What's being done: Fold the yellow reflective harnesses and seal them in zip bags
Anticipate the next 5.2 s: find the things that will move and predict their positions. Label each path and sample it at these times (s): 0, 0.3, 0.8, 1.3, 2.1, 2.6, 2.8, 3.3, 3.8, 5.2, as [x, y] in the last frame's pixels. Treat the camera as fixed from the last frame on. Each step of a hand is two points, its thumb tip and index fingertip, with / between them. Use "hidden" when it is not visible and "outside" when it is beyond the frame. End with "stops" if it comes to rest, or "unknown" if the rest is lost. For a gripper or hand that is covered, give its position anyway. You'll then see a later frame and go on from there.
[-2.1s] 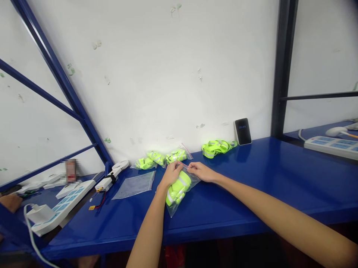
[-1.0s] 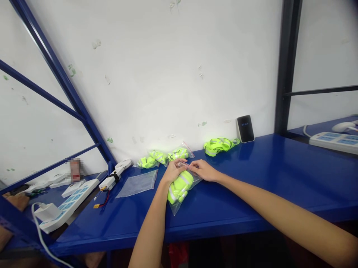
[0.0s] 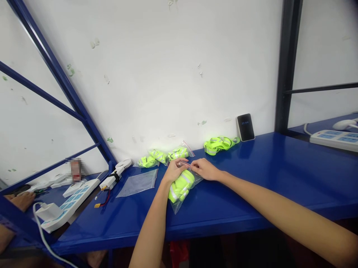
zip bag with folded yellow harness: [182, 186] [182, 186] [182, 186] [183, 186] [183, 186] [184, 186] [184, 185] [184, 185] [186, 184] [191, 163]
left hand: [190, 166]/[189, 161] [190, 165]/[189, 160] [190, 165]/[188, 159] [191, 166]/[189, 159] [190, 165]/[188, 159] [187, 164]/[188, 157] [187, 164]/[187, 157] [185, 163]/[187, 157] [186, 165]/[189, 159] [196, 170]/[195, 168]
right hand: [190, 167]/[193, 173] [191, 167]/[194, 172] [190, 167]/[193, 172] [187, 167]/[193, 171] [188, 166]/[192, 170] [188, 165]/[192, 170] [189, 164]/[192, 169] [194, 167]/[198, 171] [192, 168]/[197, 171] [210, 155]/[210, 146]

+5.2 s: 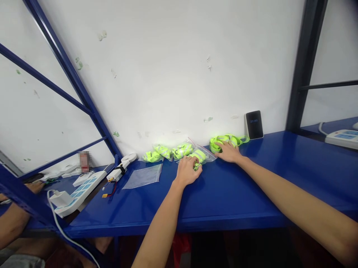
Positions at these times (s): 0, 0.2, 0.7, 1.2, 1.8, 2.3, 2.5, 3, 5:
zip bag with folded yellow harness: [199, 157] [198, 156] [218, 153] [218, 150] [218, 144] stops
yellow reflective harness: [225, 142] [225, 142] [220, 127] [204, 159] [209, 165] [202, 168] [200, 166] [198, 165] [205, 175]
left hand: [201, 166]/[200, 164] [196, 166]/[194, 153] [213, 159]/[214, 151] [194, 152]/[192, 148] [198, 161]/[199, 163] [191, 158]/[193, 151] [188, 155]/[191, 152] [184, 155]/[184, 151] [190, 160]/[192, 150]
right hand: [216, 152]/[215, 142] [217, 149]/[218, 144] [222, 122]/[222, 119] [199, 132]/[201, 131] [205, 154]/[209, 158] [200, 169]/[192, 160] [203, 158]/[195, 154] [201, 147]/[199, 145] [194, 146]/[197, 149]

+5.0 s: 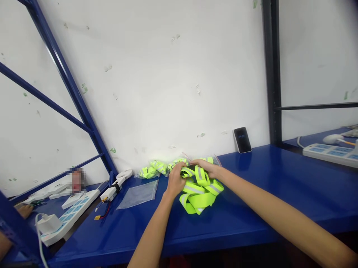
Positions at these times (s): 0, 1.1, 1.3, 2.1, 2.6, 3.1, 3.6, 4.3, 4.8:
yellow reflective harness: [199, 190] [196, 185] [193, 184] [192, 179] [191, 185] [192, 189] [195, 172] [201, 165] [192, 165]
left hand: [186, 175]/[188, 166] [191, 175]/[178, 159] [185, 173]/[178, 162] [180, 164]/[176, 162] [181, 165]/[180, 164] [185, 168]/[177, 161] [192, 174]/[183, 157] [200, 182]/[199, 177] [184, 171]/[187, 170]
right hand: [189, 161]/[192, 165] [194, 162]/[190, 160] [191, 174]/[188, 160] [195, 173]/[189, 159] [196, 166]/[189, 153] [196, 173]/[184, 167] [202, 157]/[200, 158] [209, 153]/[210, 155] unknown

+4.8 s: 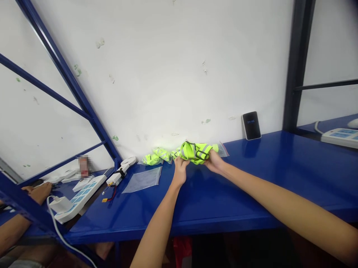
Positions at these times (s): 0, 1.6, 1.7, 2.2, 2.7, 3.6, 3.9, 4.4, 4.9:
yellow reflective harness: [195, 153] [192, 167] [192, 168] [197, 164] [190, 165] [189, 166] [190, 167] [191, 169] [180, 173]
left hand: [187, 159]/[189, 157] [185, 162]/[189, 161] [184, 163]/[189, 162] [195, 171]/[194, 157] [187, 165]/[188, 163] [190, 170]/[190, 161] [190, 175]/[190, 163] [191, 172]/[193, 167] [177, 185]/[176, 164]

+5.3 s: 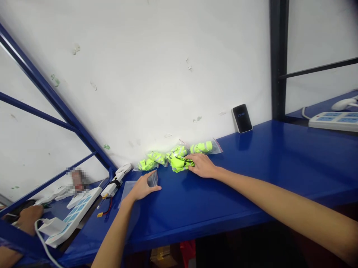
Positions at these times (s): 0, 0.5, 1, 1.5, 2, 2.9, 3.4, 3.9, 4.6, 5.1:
yellow reflective harness: [181, 163] [184, 154] [183, 161] [186, 169] [183, 168] [183, 172] [179, 175] [183, 174] [183, 178] [183, 180]
clear zip bag: [140, 188] [162, 174] [158, 175] [161, 178] [157, 178] [160, 181] [158, 183] [161, 182] [164, 181] [173, 181]
left hand: [160, 187]/[157, 171] [181, 168]/[175, 157] [182, 170]/[175, 156] [189, 177]/[184, 159] [181, 176]/[177, 158] [185, 179]/[181, 166] [186, 183]/[182, 169] [186, 183]/[182, 167] [190, 186]/[187, 170] [197, 188]/[194, 171]
right hand: [190, 167]/[185, 159] [192, 159]/[187, 151] [193, 164]/[186, 156] [192, 171]/[185, 164] [191, 171]/[184, 164] [187, 177]/[180, 171] [185, 180]/[179, 176] [186, 179]/[176, 169] [191, 178]/[181, 161] [187, 181]/[181, 169]

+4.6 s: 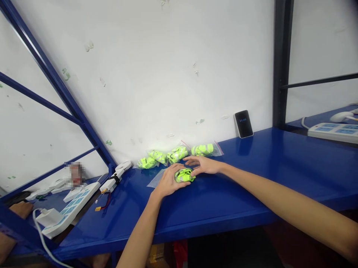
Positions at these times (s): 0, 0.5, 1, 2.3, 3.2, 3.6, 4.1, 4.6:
yellow reflective harness: [184, 176] [184, 178] [174, 175] [180, 175] [179, 181] stops
clear zip bag: [166, 177] [175, 178] [176, 175] [181, 175] [180, 181] stops
left hand: [191, 183]/[188, 169] [198, 185]/[195, 170] [196, 176]/[193, 159] [185, 152]/[182, 158] [184, 152]/[182, 163] [186, 155]/[185, 160] [185, 156]/[185, 159] [187, 159]/[187, 164]
right hand: [192, 176]/[183, 159] [188, 179]/[182, 167] [192, 169]/[187, 164] [190, 156]/[191, 162] [187, 163]/[187, 163] stops

